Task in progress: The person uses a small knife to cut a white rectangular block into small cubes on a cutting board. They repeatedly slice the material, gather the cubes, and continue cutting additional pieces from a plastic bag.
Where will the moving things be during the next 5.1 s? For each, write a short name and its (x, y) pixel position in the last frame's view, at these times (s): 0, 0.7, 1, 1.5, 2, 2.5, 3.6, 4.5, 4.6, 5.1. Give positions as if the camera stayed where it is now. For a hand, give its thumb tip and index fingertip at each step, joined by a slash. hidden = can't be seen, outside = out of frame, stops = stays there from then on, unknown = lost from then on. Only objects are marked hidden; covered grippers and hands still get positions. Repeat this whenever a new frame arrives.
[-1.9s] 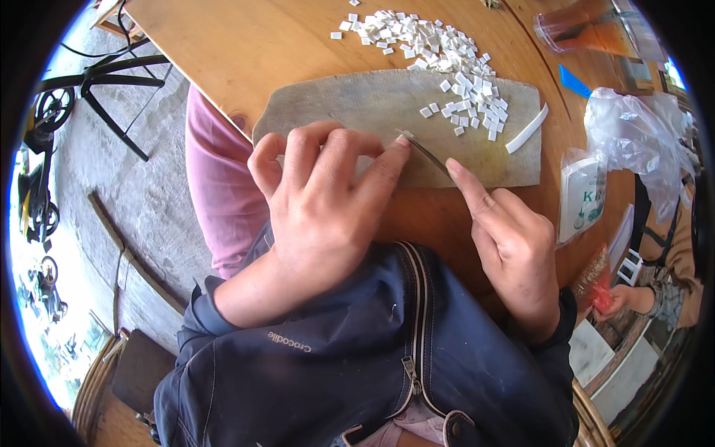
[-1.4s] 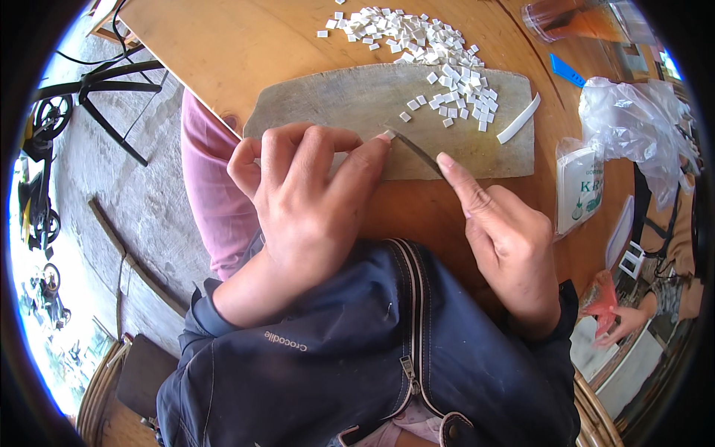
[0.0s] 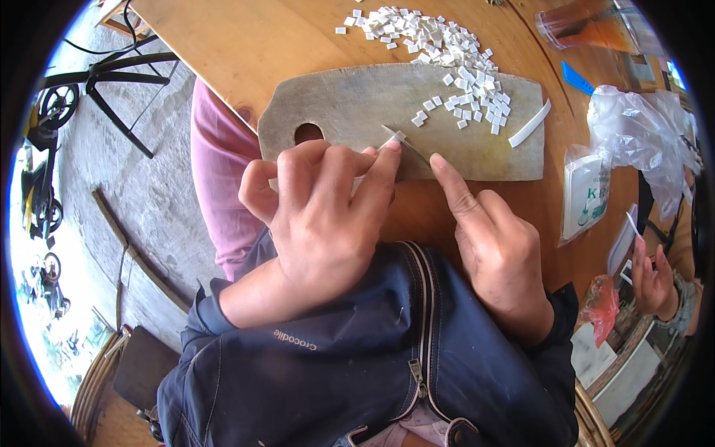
small knife with blue handle: (425, 162) (422, 164) (524, 152) (555, 149) (588, 149) (564, 142) (445, 165) (470, 166) (462, 163) (452, 161)
short white strip: (391, 141) (390, 143) (386, 145) (386, 145) (386, 145) (386, 145) (386, 145) (415, 129) stops
thin white sliver: hidden (472, 195) (472, 195) (478, 188) (454, 142) (417, 85) stops
left hand: (373, 180)/(387, 148) (373, 179)/(386, 148) (382, 183)/(398, 162) (445, 212)/(453, 196) (457, 124)/(453, 119) (393, 80)/(379, 74) outside (400, 136)/(391, 134) stops
right hand: (474, 222)/(437, 159) (468, 230)/(435, 166) (536, 191)/(535, 128) (560, 178)/(564, 121) (587, 182)/(596, 126) (566, 173)/(565, 124) (478, 197)/(456, 143) (491, 203)/(476, 147) (487, 202)/(470, 147) (484, 208)/(460, 150)

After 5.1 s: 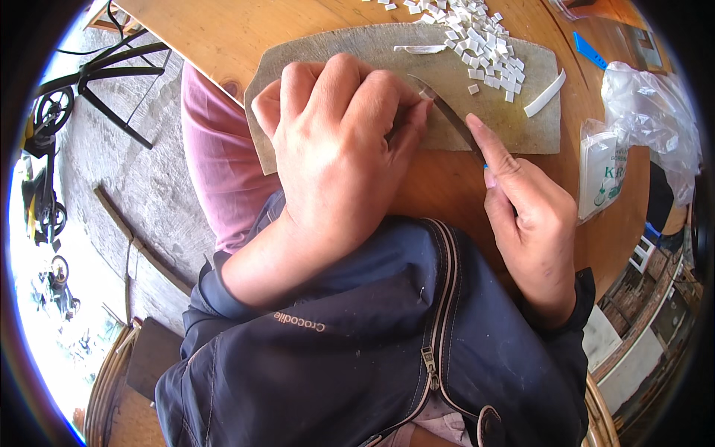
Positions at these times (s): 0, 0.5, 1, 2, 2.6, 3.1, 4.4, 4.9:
thin white sliver: (420, 49) (420, 49) (420, 49) (426, 51) (425, 84) (427, 86) (417, 88) (415, 89)
left hand: (411, 104)/(397, 105) (394, 140)/(406, 107) (395, 156)/(419, 105) (411, 71)/(405, 50) (412, 94)/(396, 87) (409, 100)/(407, 92) (401, 104)/(397, 95) (396, 103)/(389, 96)
right hand: (498, 184)/(472, 120) (495, 187)/(463, 115) (500, 196)/(467, 126) (496, 187)/(481, 119) (499, 175)/(480, 106) (493, 178)/(465, 105) stops

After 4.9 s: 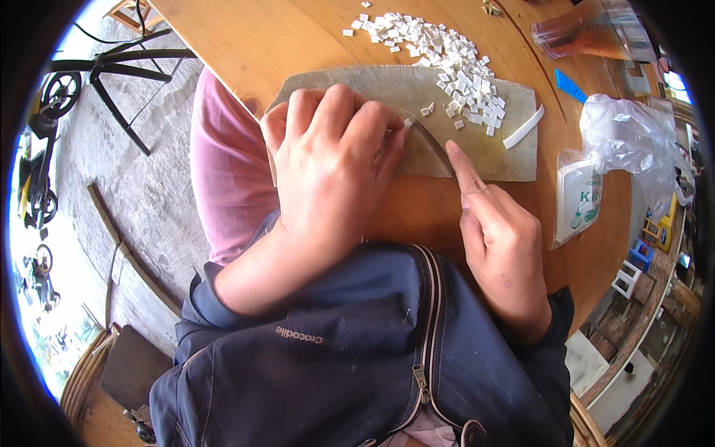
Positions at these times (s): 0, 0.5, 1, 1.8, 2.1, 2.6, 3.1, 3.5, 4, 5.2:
small knife with blue handle: (445, 160) (435, 159) (447, 160) (438, 161) (438, 160) (432, 157) (431, 158) (449, 135) (559, 122) (489, 95)
left hand: (390, 133)/(385, 127) (391, 134)/(388, 126) (401, 132)/(394, 127) (391, 133)/(391, 121) (392, 133)/(392, 123) (392, 133)/(391, 123) (377, 122)/(383, 98) (391, 114)/(410, 97) (384, 183)/(417, 67) (383, 178)/(403, 62)
right hand: (466, 211)/(450, 141) (467, 212)/(440, 145) (467, 213)/(456, 141) (457, 212)/(445, 141) (454, 211)/(445, 137) (459, 210)/(440, 141) (448, 216)/(446, 137) (466, 173)/(456, 109) (571, 142)/(569, 121) (509, 104)/(499, 98)

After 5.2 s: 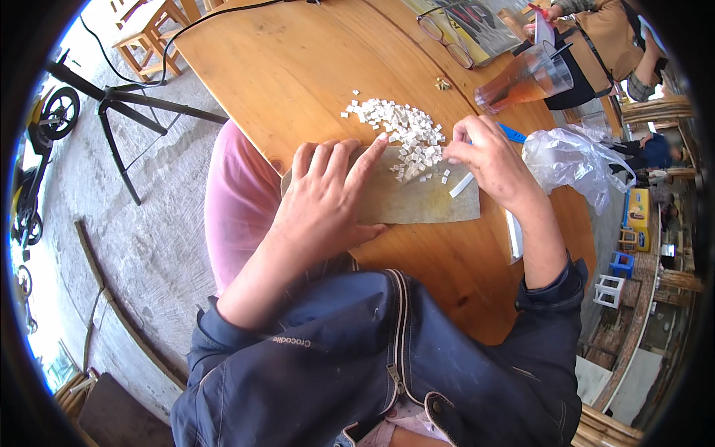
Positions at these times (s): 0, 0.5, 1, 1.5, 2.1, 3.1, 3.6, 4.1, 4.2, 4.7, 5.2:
small knife with blue handle: (445, 153) (462, 157) (467, 156) (466, 148) (439, 139) (452, 132) (521, 150) (521, 168) (522, 171) (533, 165) (453, 189)
long curved white strip: (464, 183) (464, 183) (464, 183) (464, 183) (464, 183) (464, 183) (473, 168) (475, 161) (476, 163) (476, 168) (378, 152)
left hand: (369, 225)/(383, 136) (377, 233)/(411, 179) (394, 232)/(418, 171) (383, 196)/(404, 141) (368, 160)/(383, 94) (362, 182)/(383, 143) (453, 197)/(446, 184) (441, 188)/(439, 179) (448, 187)/(440, 178) (446, 173)/(447, 167) (352, 162)/(344, 150)
right hand: (460, 158)/(452, 155) (482, 158)/(478, 156) (484, 151)/(477, 148) (478, 145)/(475, 143) (457, 135)/(452, 133) (473, 129)/(472, 127) (531, 160)/(528, 165) (526, 173)/(514, 178) (525, 174)/(512, 179) (536, 165)/(521, 166) (459, 178)/(444, 189)

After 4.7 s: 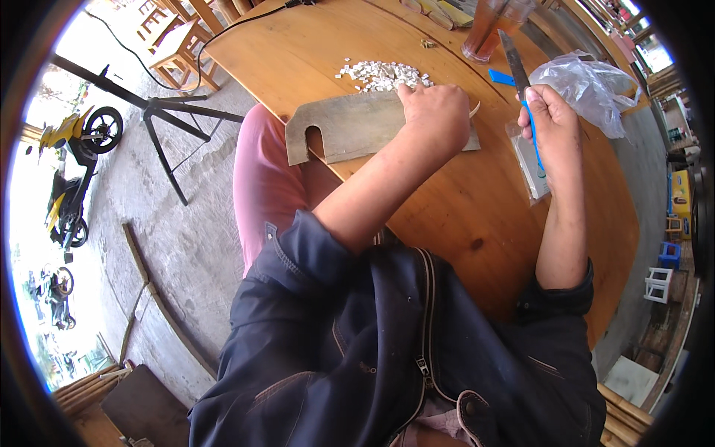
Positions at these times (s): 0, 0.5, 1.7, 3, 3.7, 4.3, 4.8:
small knife with blue handle: (524, 92) (449, 126) (475, 138) (432, 130) (446, 137) (435, 135) (438, 139)
gray cutting board: (378, 123) (378, 123) (399, 128) (421, 139) stops
long curved white strip: (474, 111) (367, 98) (392, 133) (385, 146) (392, 144) (396, 143) (387, 148)
left hand: (445, 120)/(448, 118) (347, 110)/(343, 106) (376, 142)/(366, 137) (408, 164)/(407, 117) (403, 162)/(404, 119) (407, 164)/(405, 119) (402, 170)/(401, 124)
right hand: (525, 89)/(513, 96) (450, 112)/(442, 129) (475, 134)/(470, 147) (462, 170)/(434, 120) (473, 176)/(444, 122) (462, 174)/(433, 122) (466, 183)/(439, 125)

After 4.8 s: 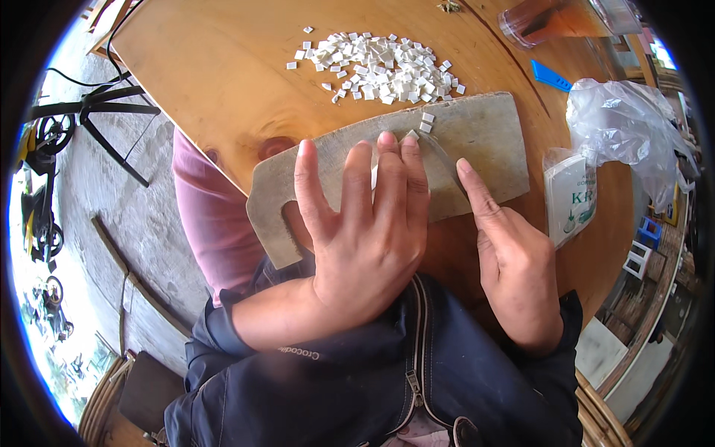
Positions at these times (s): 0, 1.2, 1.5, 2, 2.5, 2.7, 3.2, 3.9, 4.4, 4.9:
small knife with blue handle: (454, 172) (435, 167) (439, 174) (437, 169) (438, 171) (431, 172) (435, 172) (416, 163) (422, 180) (424, 181)
long curved white strip: (375, 173) (374, 175) (377, 176) (382, 174) (375, 175) (391, 156) (361, 189) (366, 183) (357, 193) (355, 195)
left hand: (395, 204)/(401, 144) (395, 201)/(397, 151) (398, 201)/(398, 151) (400, 203)/(400, 155) (393, 202)/(394, 157) (394, 202)/(394, 158) (386, 208)/(389, 162) (388, 208)/(388, 164) (380, 215)/(382, 168) (375, 219)/(377, 174)
right hand: (480, 234)/(461, 160) (463, 233)/(443, 163) (466, 230)/(446, 161) (465, 229)/(440, 163) (468, 236)/(446, 164) (464, 240)/(439, 169) (471, 237)/(442, 166) (455, 237)/(427, 170) (455, 245)/(429, 177) (459, 245)/(429, 175)

